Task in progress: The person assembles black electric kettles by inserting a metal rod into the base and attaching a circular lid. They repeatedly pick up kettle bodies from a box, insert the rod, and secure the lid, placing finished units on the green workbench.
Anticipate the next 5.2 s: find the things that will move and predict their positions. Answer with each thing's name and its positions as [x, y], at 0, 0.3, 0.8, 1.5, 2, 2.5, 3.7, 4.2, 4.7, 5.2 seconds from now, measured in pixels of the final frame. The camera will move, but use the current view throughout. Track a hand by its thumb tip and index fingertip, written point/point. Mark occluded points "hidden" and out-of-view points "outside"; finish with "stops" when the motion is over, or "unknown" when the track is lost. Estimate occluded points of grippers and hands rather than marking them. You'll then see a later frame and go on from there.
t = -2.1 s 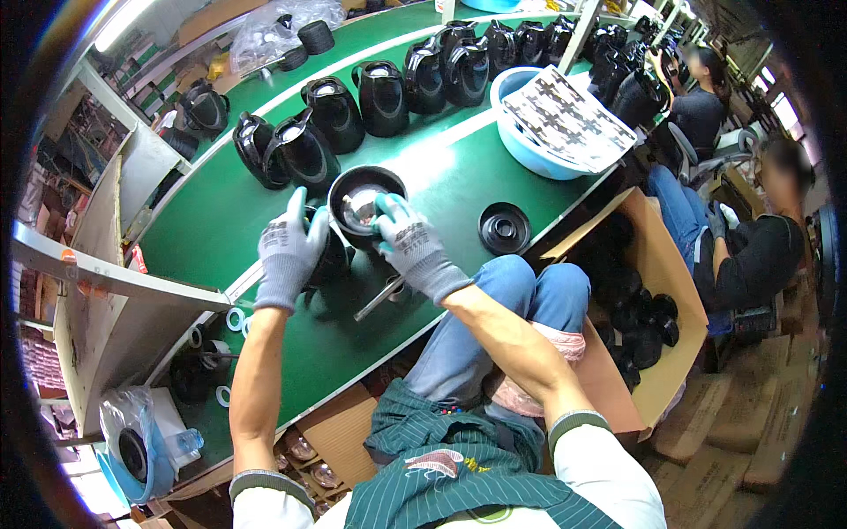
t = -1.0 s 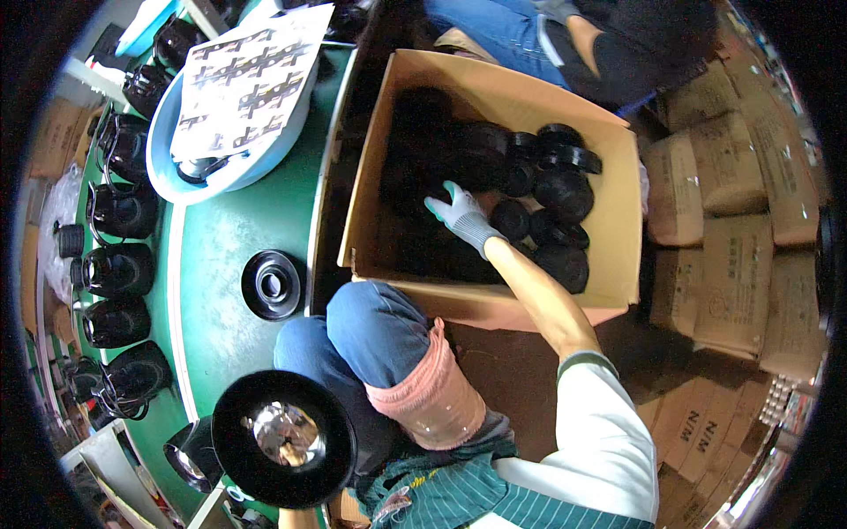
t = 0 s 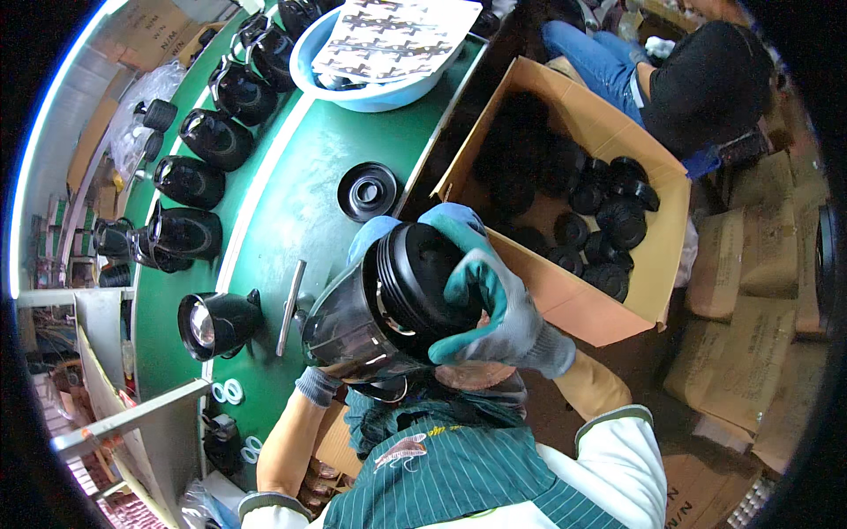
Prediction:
black kettle body: [364, 321] [365, 353] [363, 360] [315, 391] [327, 395] [336, 367] [336, 386] [424, 382] [402, 366] [402, 378]
round black base cap: [426, 280] [421, 347] [434, 355] [421, 375] [413, 403] [430, 337] [430, 343] hidden hidden hidden
left hand: [369, 329]/[373, 295] [396, 375]/[396, 328] [346, 343]/[366, 323] [282, 359]/[276, 332] [298, 368]/[300, 340] [289, 365]/[279, 335] [296, 375]/[278, 346] [346, 451]/[309, 367] [322, 422]/[299, 351] [389, 452]/[347, 428]
right hand: [435, 368]/[453, 295] [441, 438]/[440, 386] [425, 435]/[419, 322] [412, 455]/[378, 331] [421, 475]/[370, 372] [437, 412]/[429, 326] [418, 375]/[398, 306] [464, 339]/[470, 258] [442, 345]/[449, 260] [505, 313]/[454, 289]

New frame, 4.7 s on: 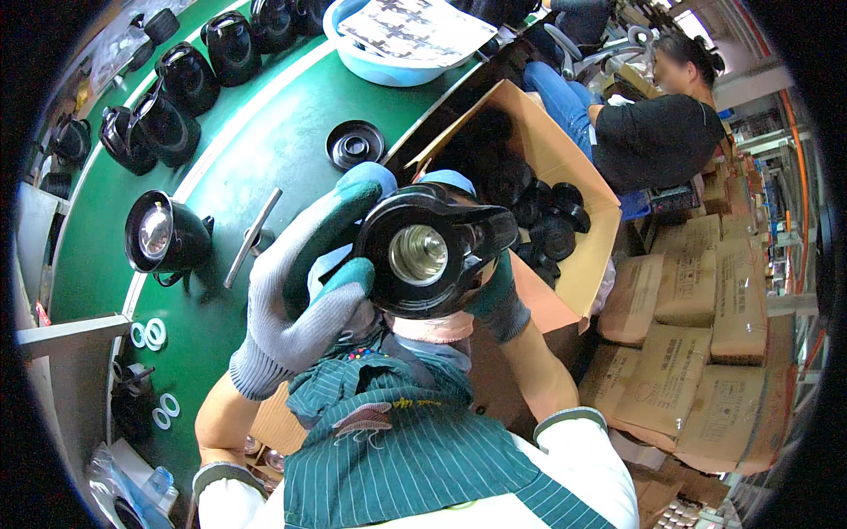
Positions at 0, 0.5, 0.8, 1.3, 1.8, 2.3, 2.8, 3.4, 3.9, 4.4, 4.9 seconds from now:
black kettle body: [427, 251] [425, 264] [416, 256] [401, 230] [445, 275] [430, 272] [452, 285] [401, 306] stops
round black base cap: hidden hidden hidden hidden hidden hidden [499, 221] [386, 279] stops
metal T-handle wrench: [253, 238] [253, 238] [253, 238] [253, 238] [253, 238] [253, 238] [253, 238] [306, 202] [374, 242] [367, 270] [393, 273]
left hand: [353, 288]/[353, 198] [415, 338]/[392, 287] [411, 333]/[372, 282] [344, 274]/[321, 240] [428, 336]/[420, 291] [438, 354]/[354, 232] [404, 370]/[432, 333] [297, 238]/[287, 204] [371, 291]/[341, 232] [407, 316]/[351, 250] [347, 235]/[349, 205]
right hand: [434, 267]/[443, 200] [493, 244]/[445, 223] [506, 241]/[458, 219] [500, 249]/[472, 196] [434, 276]/[426, 230] [487, 249]/[455, 216] [503, 214]/[460, 201] [449, 237]/[431, 211] [377, 214]/[351, 200] [334, 226]/[313, 240] [459, 264]/[416, 282]

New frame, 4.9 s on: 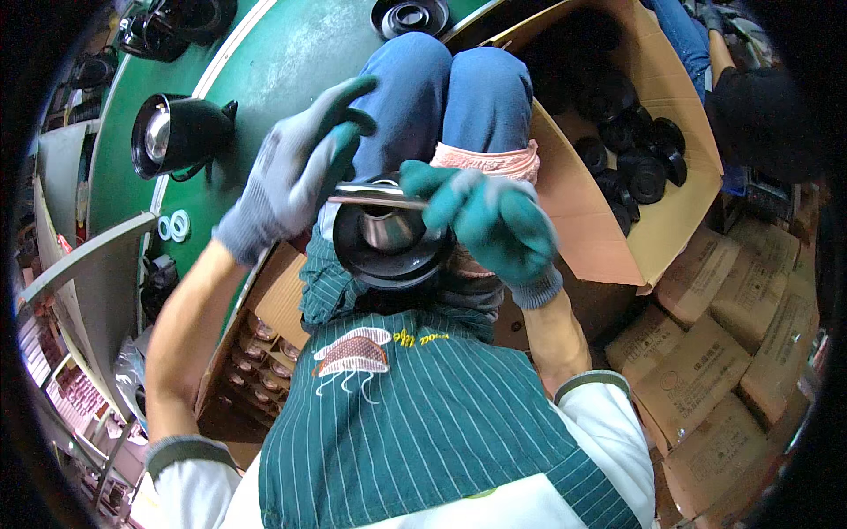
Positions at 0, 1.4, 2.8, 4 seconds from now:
black kettle body: [390, 271] [435, 122] [150, 78] [150, 78]
black kettle body: [183, 135] [183, 135] [183, 123] [190, 237]
round black base cap: [389, 243] [577, 88] hidden hidden
metal T-handle wrench: [384, 201] [256, 86] [274, 89] [274, 89]
left hand: [348, 128]/[370, 84] [295, 171]/[256, 114] [168, 221]/[177, 196] [234, 203]/[259, 202]
right hand: [511, 197]/[445, 204] [558, 159]/[552, 93] [218, 173]/[195, 143] [416, 173]/[409, 94]

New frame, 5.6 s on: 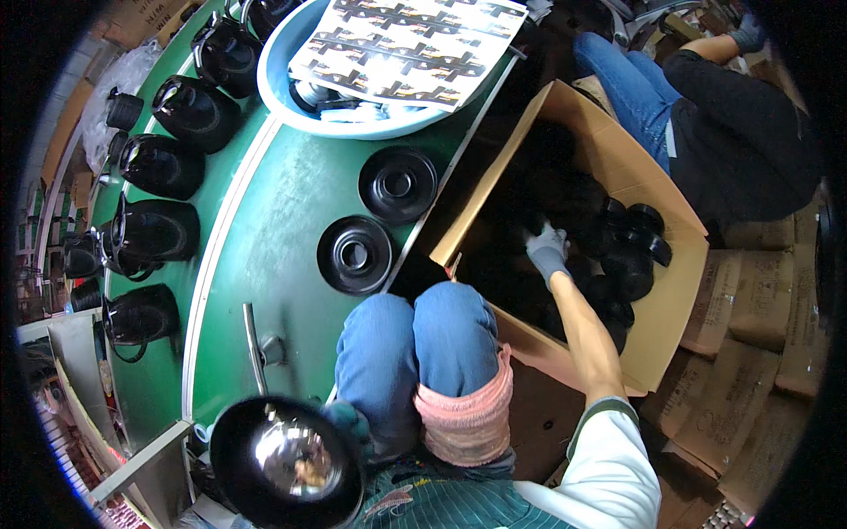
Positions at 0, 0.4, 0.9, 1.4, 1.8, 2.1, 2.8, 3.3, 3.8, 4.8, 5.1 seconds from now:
black kettle body: [287, 463] [350, 412] [354, 437] [357, 516] [376, 474] [353, 502] [370, 471] [339, 497] [378, 475] [389, 508] [359, 509]
round black base cap: [539, 227] [425, 523] outside outside [470, 445] outside [473, 439] [423, 528] [486, 419] outside outside
left hand: [295, 381]/[338, 370] [296, 422]/[345, 400] [306, 436]/[333, 413] [297, 515]/[284, 515] [311, 512]/[314, 512] [294, 471]/[300, 443] [283, 494]/[289, 481] [298, 492]/[264, 458] [322, 527]/[299, 526] [293, 475]/[341, 458] [266, 481]/[281, 435]
right hand: [520, 235]/[546, 222] outside/[434, 480] outside [443, 527]/[430, 467] [454, 413]/[433, 387] outside [483, 427]/[452, 388] [424, 521]/[407, 453] [449, 416]/[443, 371] outside/[455, 506] outside

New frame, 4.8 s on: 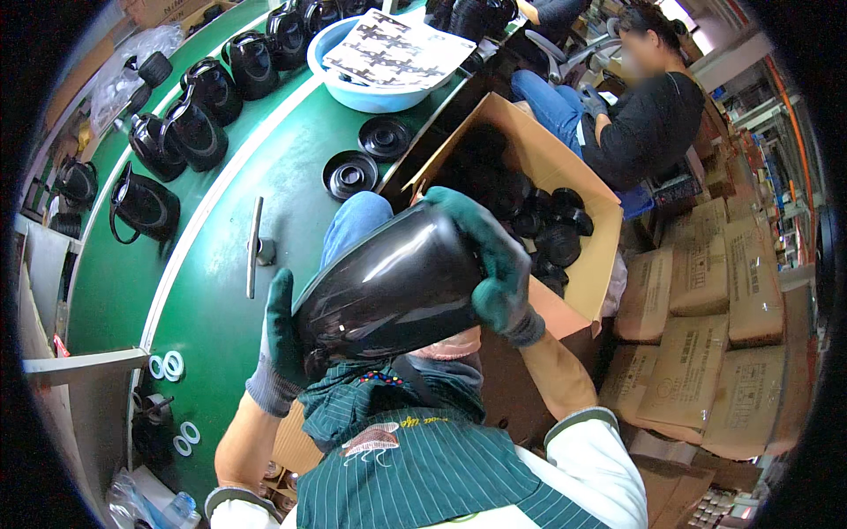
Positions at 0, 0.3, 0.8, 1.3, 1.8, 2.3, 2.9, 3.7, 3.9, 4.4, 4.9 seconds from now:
black kettle body: [390, 284] [360, 293] [422, 274] [396, 335] [394, 347] stops
round black base cap: [466, 251] [442, 277] [480, 231] [399, 311] stops
metal T-handle wrench: [255, 247] [255, 247] [255, 247] [257, 236] [411, 271] [406, 282] [404, 304] [412, 291] [340, 227] [230, 282] [230, 282]
left hand: [293, 285]/[340, 274] [265, 283]/[290, 250] [358, 323]/[345, 277] [268, 249]/[248, 233] [397, 303]/[398, 253] [394, 294]/[380, 253] [430, 252]/[429, 253] [411, 209]/[424, 194] [285, 182]/[314, 179] [215, 284]/[193, 264] [335, 287]/[336, 247]
right hand: [485, 288]/[454, 201] [451, 356]/[431, 224] [477, 247]/[467, 191] [431, 286]/[436, 247] [473, 233]/[432, 227] [429, 235]/[395, 226] [438, 413]/[439, 387] [466, 250]/[373, 270] [548, 240]/[472, 213] [516, 270]/[478, 244] [473, 278]/[437, 252]

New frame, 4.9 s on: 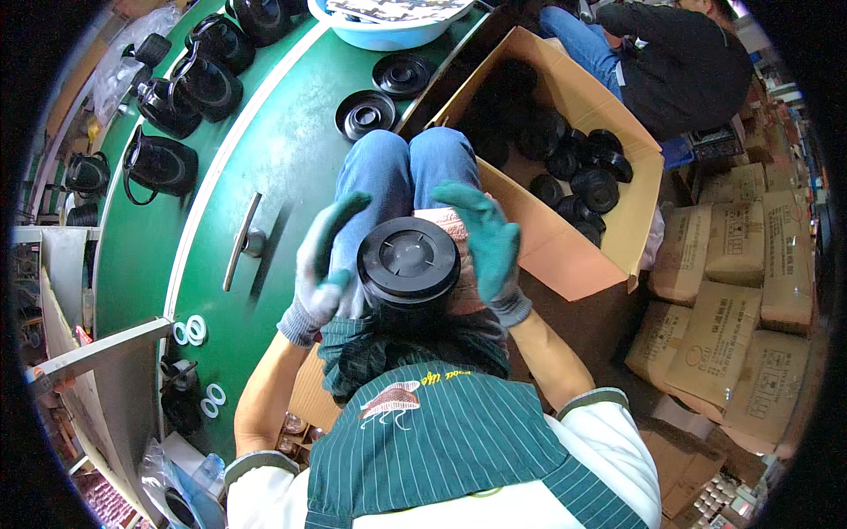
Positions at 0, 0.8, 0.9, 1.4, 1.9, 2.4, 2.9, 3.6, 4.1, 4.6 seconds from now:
black kettle body: [408, 299] [408, 299] [408, 299] [426, 292] [408, 279] [408, 279] [408, 279] [388, 286] [459, 248] [409, 249]
round black base cap: [408, 258] [383, 283] [385, 282] [407, 264] [286, 151] [289, 150] [283, 174] stops
round black base cap: [365, 116] [365, 116] [365, 116] [365, 116] [365, 116] [371, 122] [406, 254] [389, 252] [560, 210] [495, 239]
left hand: [342, 238]/[345, 194] [384, 320]/[351, 207] [360, 275]/[292, 196] [406, 295]/[414, 239] [257, 145]/[266, 137] [293, 145]/[268, 119] [339, 276]/[328, 216] [378, 315]/[335, 235] [378, 309]/[355, 241] [361, 261]/[374, 233]
right hand: [497, 222]/[456, 193] [559, 203]/[488, 170] [537, 197]/[477, 176] [487, 200]/[425, 191] [423, 197]/[416, 165] [374, 120]/[403, 108] [445, 280]/[455, 260] [408, 310]/[381, 214] [551, 249]/[533, 174] [514, 292]/[530, 174]

